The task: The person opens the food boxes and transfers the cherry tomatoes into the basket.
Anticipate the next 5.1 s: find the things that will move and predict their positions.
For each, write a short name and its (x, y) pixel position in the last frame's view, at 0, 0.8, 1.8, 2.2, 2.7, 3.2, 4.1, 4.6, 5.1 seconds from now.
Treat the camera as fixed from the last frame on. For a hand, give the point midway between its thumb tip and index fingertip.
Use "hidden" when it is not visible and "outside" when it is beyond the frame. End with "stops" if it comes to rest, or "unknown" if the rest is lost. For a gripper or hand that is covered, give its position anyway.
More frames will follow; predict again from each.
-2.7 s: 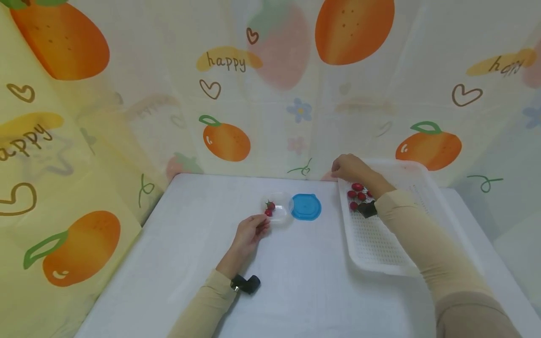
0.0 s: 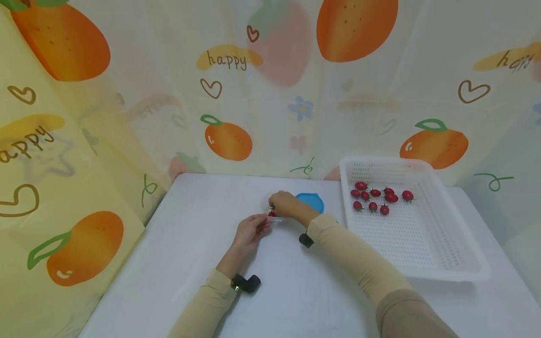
red cherry tomato: hidden hidden (284, 184) (302, 175) (333, 170) (368, 174) (398, 207) (398, 211) (397, 212)
right hand: (269, 210) (270, 210) (275, 189) (291, 180) (322, 174) (356, 179) (386, 205) (387, 208) (380, 186)

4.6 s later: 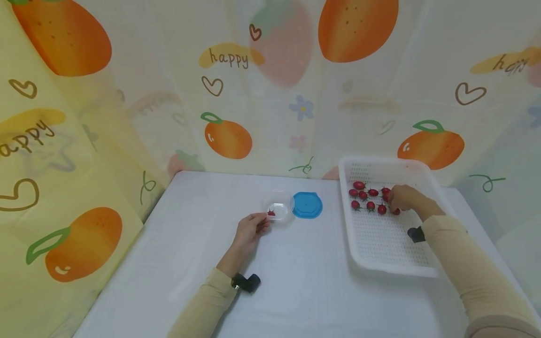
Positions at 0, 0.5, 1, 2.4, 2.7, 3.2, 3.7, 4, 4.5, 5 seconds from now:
red cherry tomato: (271, 214) (271, 214) (271, 214) (271, 214) (271, 211) (271, 207) (271, 202) (278, 195) (299, 181) (323, 179)
right hand: (385, 207) (378, 185) (339, 170) (266, 207) (263, 212) (263, 213) (265, 204) (271, 195) (291, 183) (315, 180)

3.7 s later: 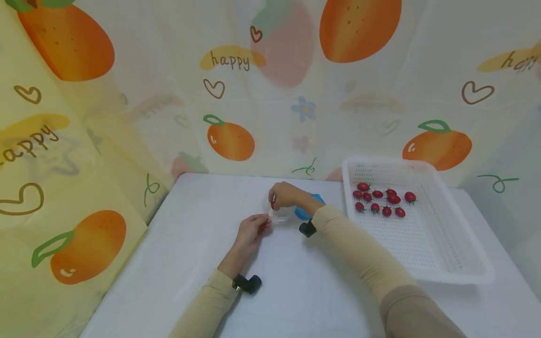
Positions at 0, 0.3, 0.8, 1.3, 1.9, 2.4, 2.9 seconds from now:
red cherry tomato: (274, 204) (280, 197) (301, 183) (326, 181) (357, 186) (368, 207) (366, 221)
right hand: (268, 206) (273, 197) (294, 184) (318, 181) (349, 188) (360, 209) (356, 221)

